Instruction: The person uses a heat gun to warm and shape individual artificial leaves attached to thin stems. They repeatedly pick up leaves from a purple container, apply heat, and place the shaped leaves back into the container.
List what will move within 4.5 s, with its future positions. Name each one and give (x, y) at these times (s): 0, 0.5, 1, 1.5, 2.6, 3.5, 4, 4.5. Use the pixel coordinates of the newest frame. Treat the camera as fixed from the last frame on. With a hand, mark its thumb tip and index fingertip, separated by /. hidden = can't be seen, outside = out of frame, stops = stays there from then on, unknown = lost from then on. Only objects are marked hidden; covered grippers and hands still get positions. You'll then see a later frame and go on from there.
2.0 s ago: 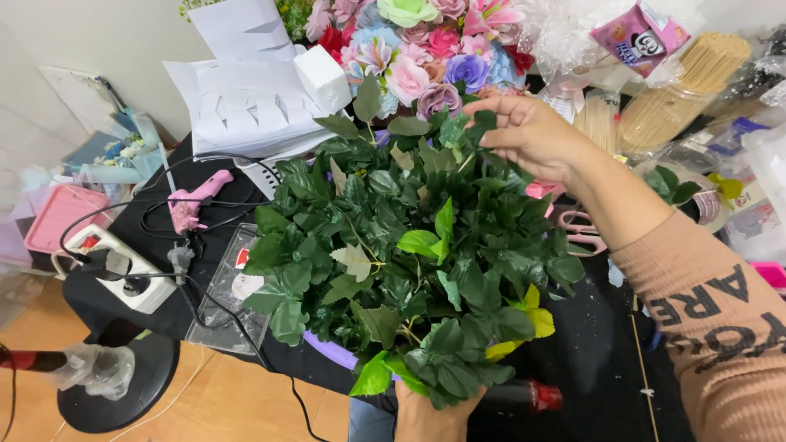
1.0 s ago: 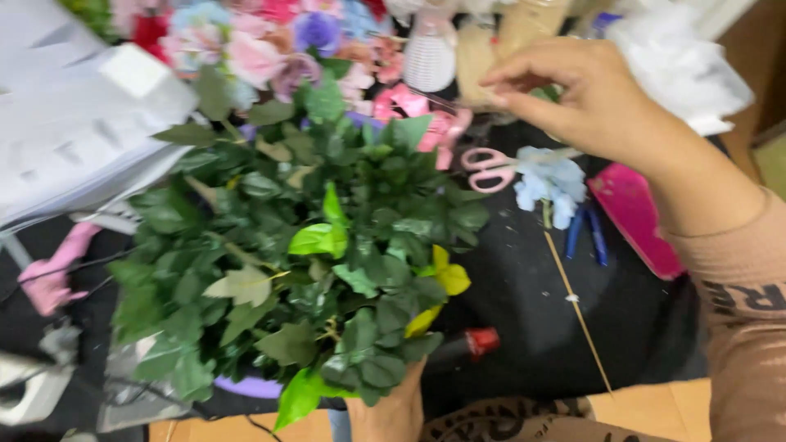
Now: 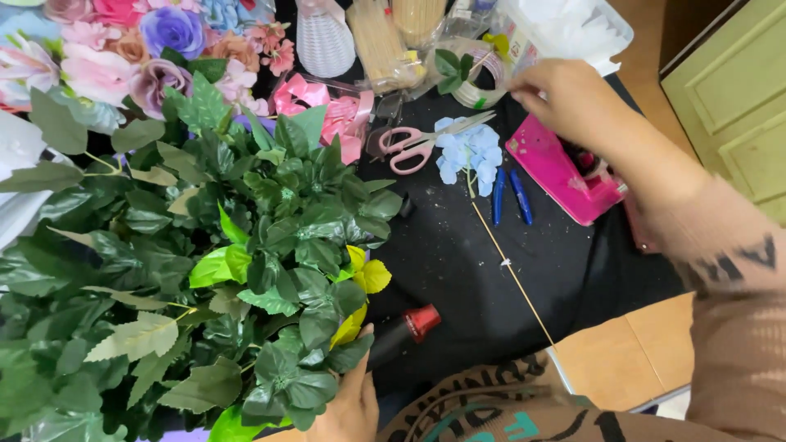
black heat gun with red nozzle: (388, 343) (388, 343) (388, 343) (412, 415) (427, 381) (431, 388) (441, 374) (423, 372)
dark green three-leaf sprig: (453, 70) (455, 66) (467, 250) (459, 328) (499, 307) (487, 301) (488, 302) (487, 313)
left hand: (367, 366)/(369, 329) (367, 371)/(371, 329) (374, 409)/(372, 364) outside (431, 434)/(435, 429) (434, 441)/(436, 434) (441, 428)/(448, 419) (426, 430)/(428, 422)
right hand: (515, 98)/(508, 94) (472, 77)/(481, 75) (487, 239)/(483, 237) (458, 311)/(452, 312) (482, 301)/(484, 296) (486, 292)/(489, 296) (481, 295)/(488, 296) (479, 298)/(486, 302)

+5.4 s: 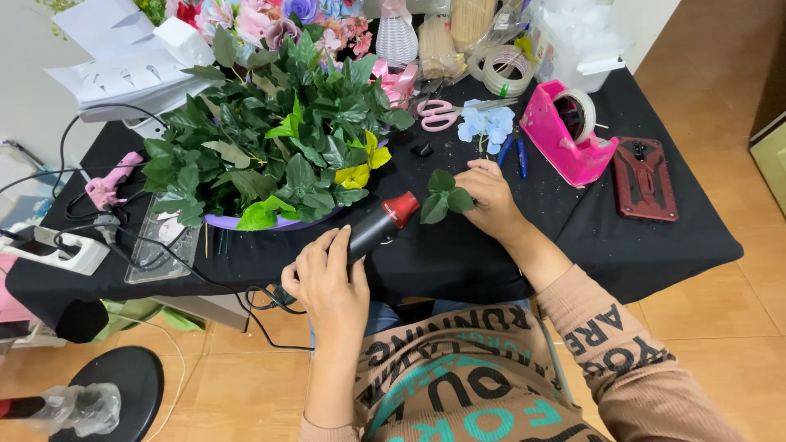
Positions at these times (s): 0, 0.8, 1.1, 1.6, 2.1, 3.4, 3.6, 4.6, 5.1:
black heat gun with red nozzle: (367, 235) (367, 247) (375, 246) (361, 245) (370, 222) (419, 243) (413, 243) (386, 247) (385, 252)
dark green three-leaf sprig: (445, 196) (448, 191) (448, 191) (459, 183) (463, 171) (469, 195) (448, 233) (450, 208) (445, 209)
left hand: (356, 256)/(348, 231) (359, 264)/(350, 242) (369, 264)/(358, 241) (375, 263)/(345, 232) (393, 242)/(360, 212) (404, 303)/(412, 242) (423, 289)/(411, 239) (371, 278)/(362, 247) (377, 280)/(362, 252)
right hand: (445, 192)/(446, 194) (453, 187)/(453, 193) (452, 188)/(452, 193) (458, 185)/(463, 186) (455, 187)/(461, 186) (443, 227)/(440, 221) (424, 235)/(416, 215) (454, 198)/(451, 205) (454, 196)/(447, 204)

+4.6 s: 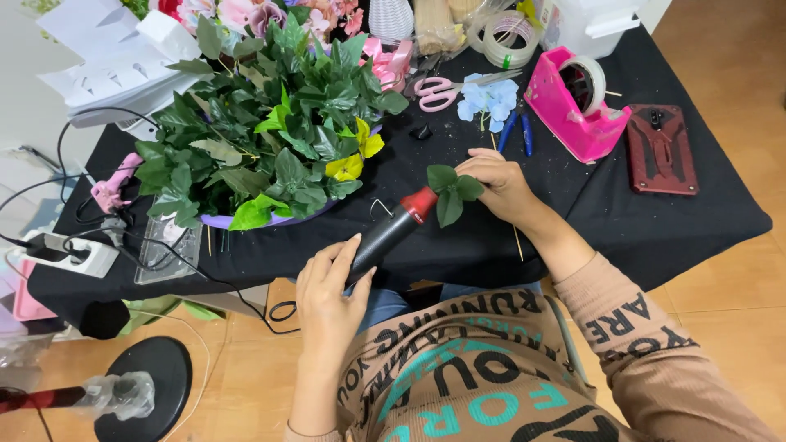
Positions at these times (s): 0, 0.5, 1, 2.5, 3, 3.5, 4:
dark green three-leaf sprig: (451, 192) (445, 192) (442, 196) (440, 201) stops

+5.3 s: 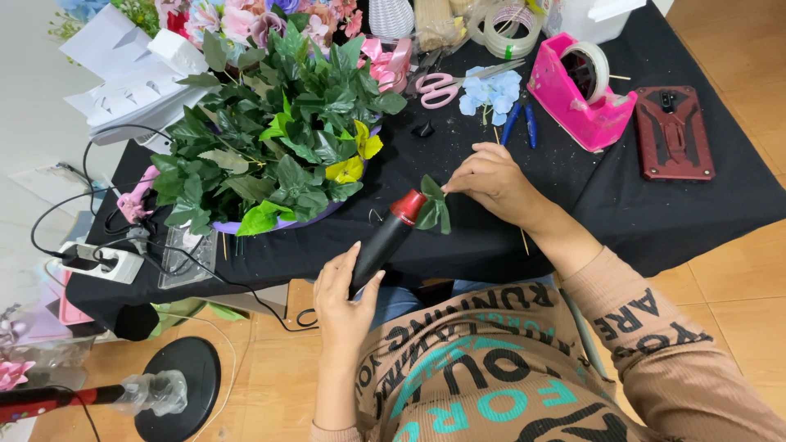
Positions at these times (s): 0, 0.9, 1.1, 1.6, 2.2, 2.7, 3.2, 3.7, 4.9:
dark green three-leaf sprig: (434, 204) (435, 204) (440, 203) (445, 201) (460, 188) (462, 184) (454, 195) (453, 195) (449, 188)
right hand: (452, 185)/(446, 190) (453, 184)/(447, 188) (454, 184)/(446, 188) (456, 184)/(449, 191) (463, 180)/(461, 189) (468, 174)/(464, 182) (462, 178)/(456, 183) stops

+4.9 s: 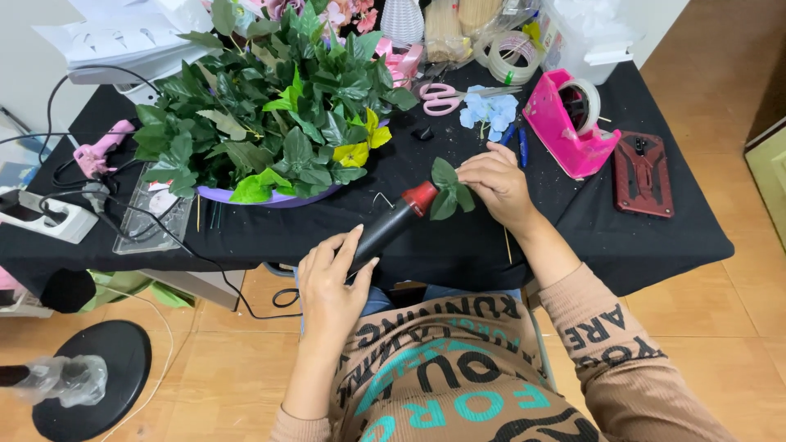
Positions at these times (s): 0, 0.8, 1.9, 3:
black heat gun with red nozzle: (384, 230) (388, 240) (398, 240) (395, 241)
dark green three-leaf sprig: (448, 188) (461, 177) (467, 185) (460, 187)
left hand: (373, 261)/(360, 231) (374, 272)/(360, 242) (385, 267)/(376, 234) (377, 269)/(370, 236)

